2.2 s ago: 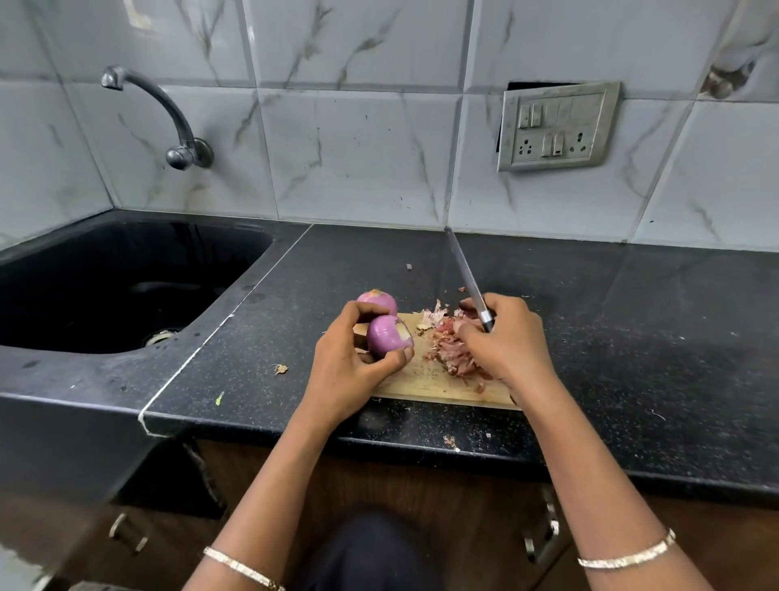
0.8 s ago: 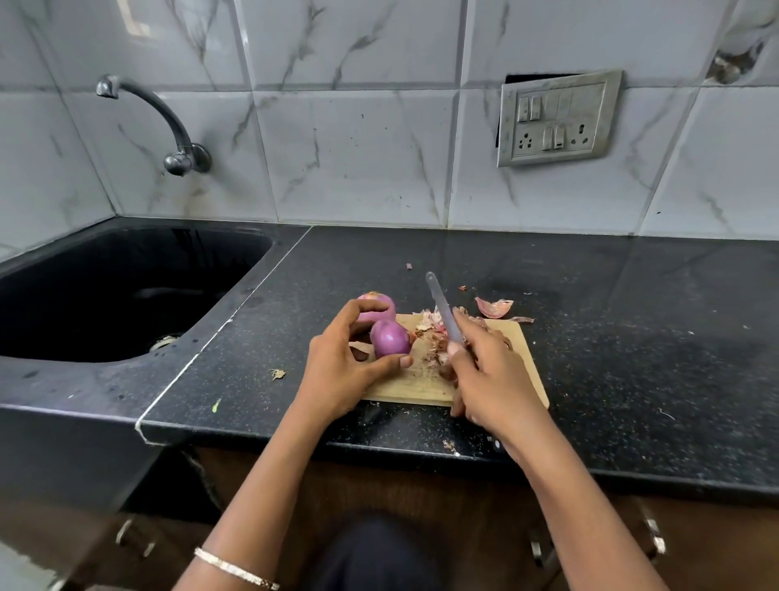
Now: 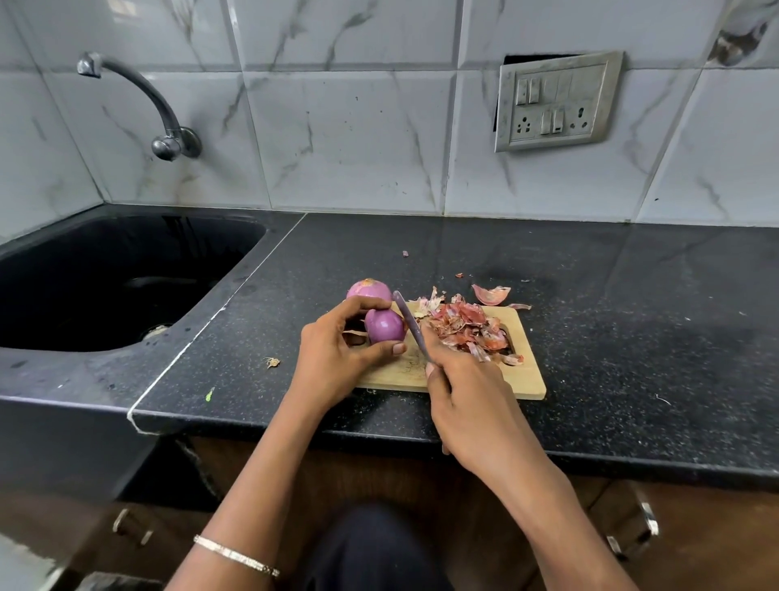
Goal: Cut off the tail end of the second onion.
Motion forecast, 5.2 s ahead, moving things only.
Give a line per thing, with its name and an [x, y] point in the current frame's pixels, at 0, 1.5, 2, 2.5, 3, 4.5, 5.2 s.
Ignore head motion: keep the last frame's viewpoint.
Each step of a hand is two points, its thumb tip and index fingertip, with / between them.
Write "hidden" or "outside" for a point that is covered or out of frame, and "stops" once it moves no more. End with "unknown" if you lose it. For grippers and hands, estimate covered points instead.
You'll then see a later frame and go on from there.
black-handled knife: [419, 339] [435, 329] [434, 318] [440, 305] [438, 322] [443, 295] [425, 347]
left hand: [406, 351]/[389, 308] [404, 347]/[384, 307] [404, 347]/[384, 309] [401, 343]/[378, 308] [404, 347]/[380, 308] [398, 341]/[371, 305] [405, 346]/[381, 298]
right hand: [431, 355]/[424, 310] [412, 326]/[407, 318] [410, 315]/[408, 319] [427, 304]/[426, 304] [411, 312]/[419, 320] [453, 310]/[441, 301] [376, 313]/[390, 314]

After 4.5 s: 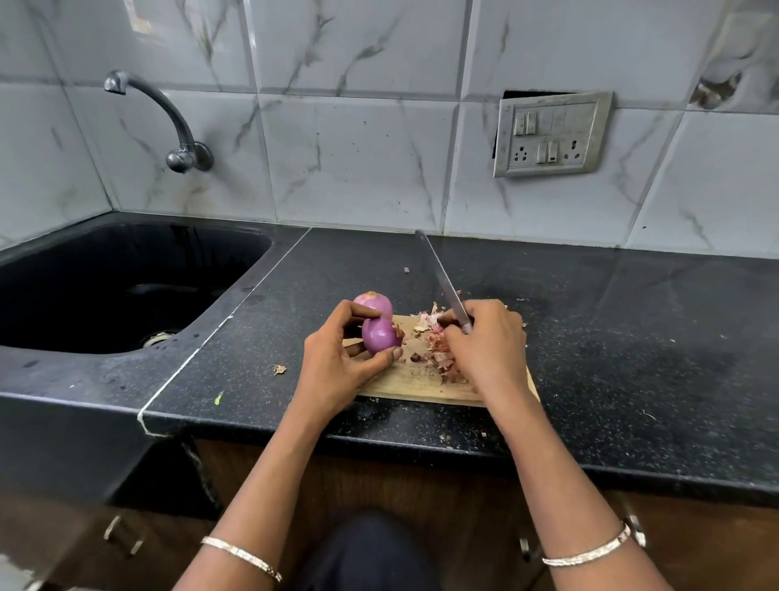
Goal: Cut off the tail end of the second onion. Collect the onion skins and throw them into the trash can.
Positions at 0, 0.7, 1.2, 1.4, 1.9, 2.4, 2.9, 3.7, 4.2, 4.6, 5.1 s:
peeled dark purple onion: [380, 335] [388, 338] [360, 358] [361, 357] [356, 352] stops
black-handled knife: [456, 306] [436, 333] [384, 319] [389, 323] [553, 326] [578, 346] [620, 392] stops
large bunch of onion skins: [444, 345] [444, 345] [444, 345] [444, 345] [444, 345] [444, 345] [462, 344] [462, 346] [465, 356] [471, 352] [469, 345]
left hand: [401, 352]/[377, 317] [408, 357]/[387, 310] [326, 357]/[317, 319] [342, 362]/[332, 323] [391, 369]/[359, 333] [445, 363]/[438, 337] [488, 372]/[413, 313] [473, 386]/[415, 331] [459, 399]/[402, 346] [480, 408]/[425, 353] [462, 377]/[435, 323]
right hand: [453, 325]/[442, 315] [383, 324]/[395, 326] [336, 349]/[371, 339] [341, 342]/[375, 339] [546, 335]/[548, 338] [587, 369]/[589, 352] [478, 307]/[502, 295] [430, 298]/[433, 292] [440, 331]/[439, 328] [488, 390]/[505, 339] [488, 388]/[481, 323]

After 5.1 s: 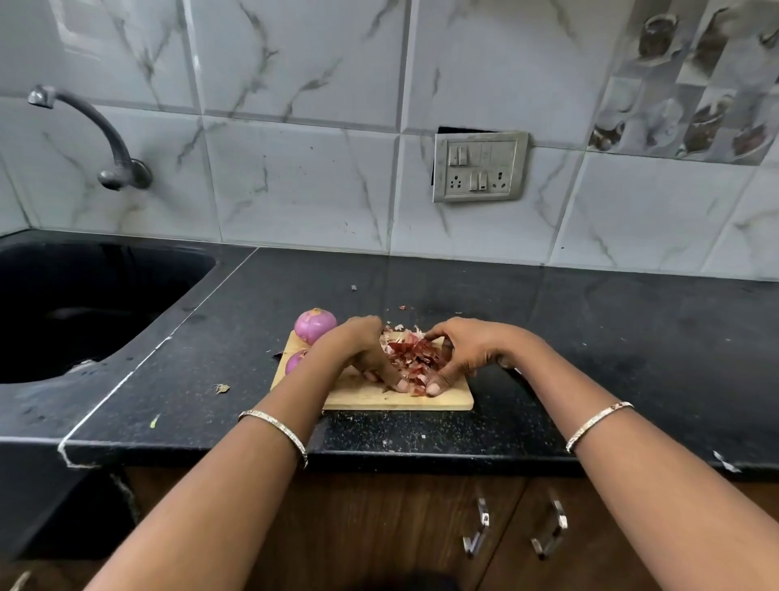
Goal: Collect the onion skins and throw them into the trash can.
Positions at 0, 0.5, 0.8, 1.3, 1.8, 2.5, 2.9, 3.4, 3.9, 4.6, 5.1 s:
large bunch of onion skins: [413, 356] [408, 346] [418, 333] [548, 358] [692, 554] outside outside outside outside hidden hidden
left hand: [405, 384]/[380, 336] [396, 371]/[389, 351] [407, 362]/[400, 344] [560, 405]/[547, 380] outside/[710, 576] outside outside outside [579, 523]/[592, 516] [352, 342]/[352, 325] [346, 352]/[329, 328]
right hand: [428, 393]/[423, 335] [407, 379]/[408, 350] [427, 371]/[418, 347] [573, 410]/[557, 376] outside outside outside outside [622, 523]/[614, 507] [392, 342]/[412, 321] [359, 358]/[357, 354]

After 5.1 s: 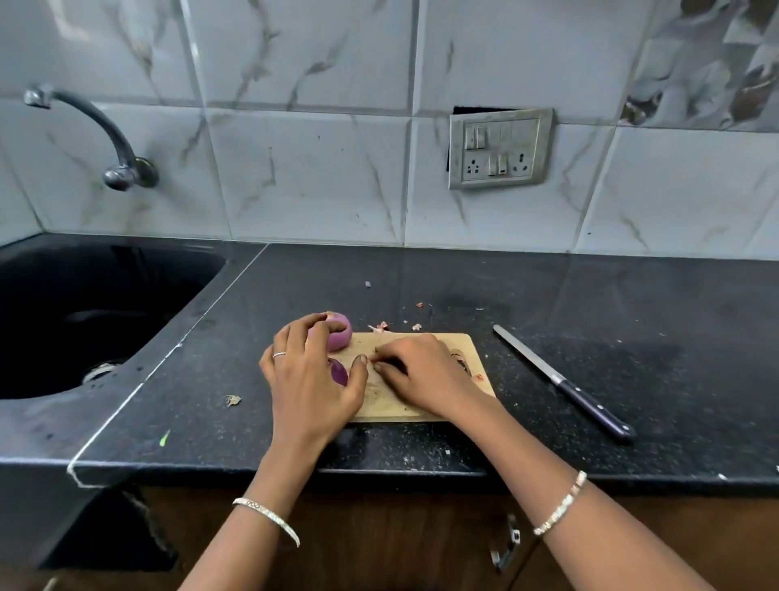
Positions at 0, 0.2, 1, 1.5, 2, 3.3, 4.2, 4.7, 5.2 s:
small bunch of onion skin scraps: [423, 370] [423, 370] [423, 370] [423, 370] [435, 370] [425, 389] [421, 413] stops
left hand: [361, 360]/[342, 333] [352, 355]/[335, 330] [354, 360]/[326, 330] [410, 362]/[403, 339] [431, 368]/[401, 342] [373, 414]/[385, 415] [427, 509]/[474, 522] [433, 498]/[486, 519] [438, 501]/[490, 518]
right hand: [375, 363]/[372, 358] [408, 327]/[404, 329] [435, 329]/[415, 334] [478, 330]/[468, 332] [452, 335]/[436, 334] [404, 355]/[399, 342] [405, 382]/[392, 386] [495, 362]/[473, 332] [520, 418]/[491, 397]

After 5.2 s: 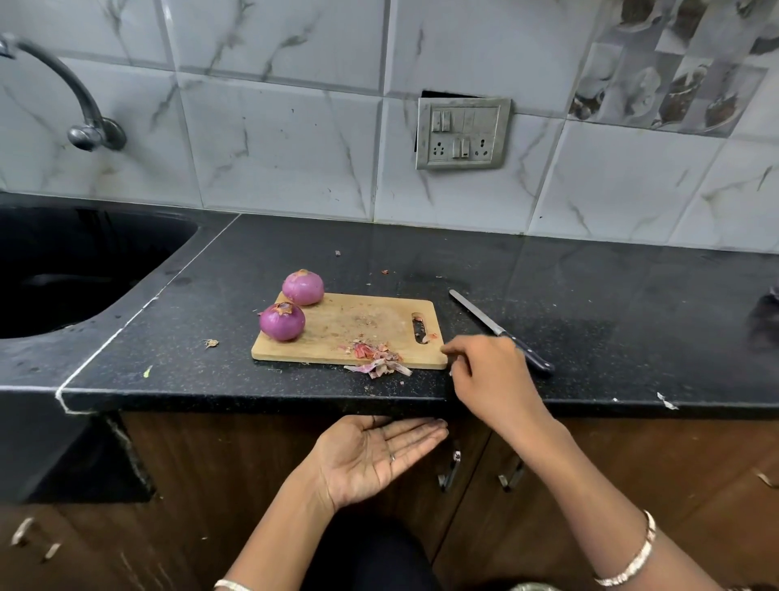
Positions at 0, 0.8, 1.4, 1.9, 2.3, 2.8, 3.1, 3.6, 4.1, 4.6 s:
small bunch of onion skin scraps: [377, 359] [377, 359] [379, 399] [381, 437] [379, 444] [390, 440] [382, 440] [374, 449] stops
left hand: [393, 424]/[436, 437] [391, 423]/[435, 439] [380, 418]/[421, 428] [389, 424]/[426, 427] [386, 412]/[415, 416] [393, 426]/[435, 440] [394, 417]/[426, 421] [381, 422]/[409, 422] [386, 421]/[409, 422] [381, 418]/[415, 424]
right hand: [462, 354]/[440, 340] [422, 327]/[418, 329] [352, 371]/[342, 351] [398, 362]/[385, 351] [375, 398]/[369, 374] [441, 375]/[448, 356] [398, 411]/[395, 392] [376, 384]/[355, 368] [392, 415]/[373, 407] [340, 360]/[338, 351]

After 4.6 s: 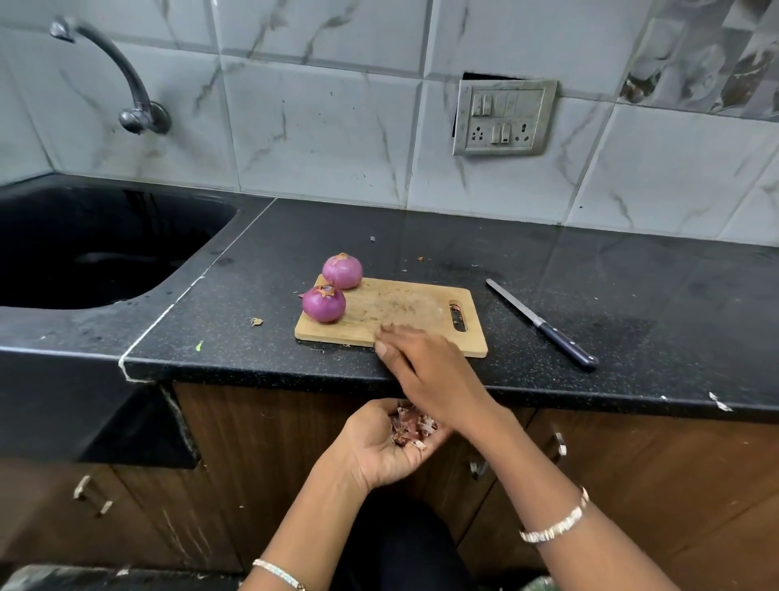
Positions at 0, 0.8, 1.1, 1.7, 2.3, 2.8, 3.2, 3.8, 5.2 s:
small bunch of onion skin scraps: [411, 426] [399, 428] [414, 428] [372, 437] [349, 438] [401, 428] [412, 426] [457, 463] outside
left hand: [420, 402]/[455, 409] [410, 400]/[437, 401] [424, 404]/[447, 401] [385, 406]/[412, 407] [352, 398]/[384, 401] [412, 404]/[433, 404] [422, 408]/[461, 417] [474, 437]/[510, 440] [633, 590]/outside
right hand: [383, 342]/[378, 334] [401, 385]/[381, 359] [442, 418]/[412, 403] [375, 369]/[352, 360] [312, 371]/[283, 356] [428, 431]/[400, 410] [466, 323]/[476, 310] [535, 431]/[515, 417] outside

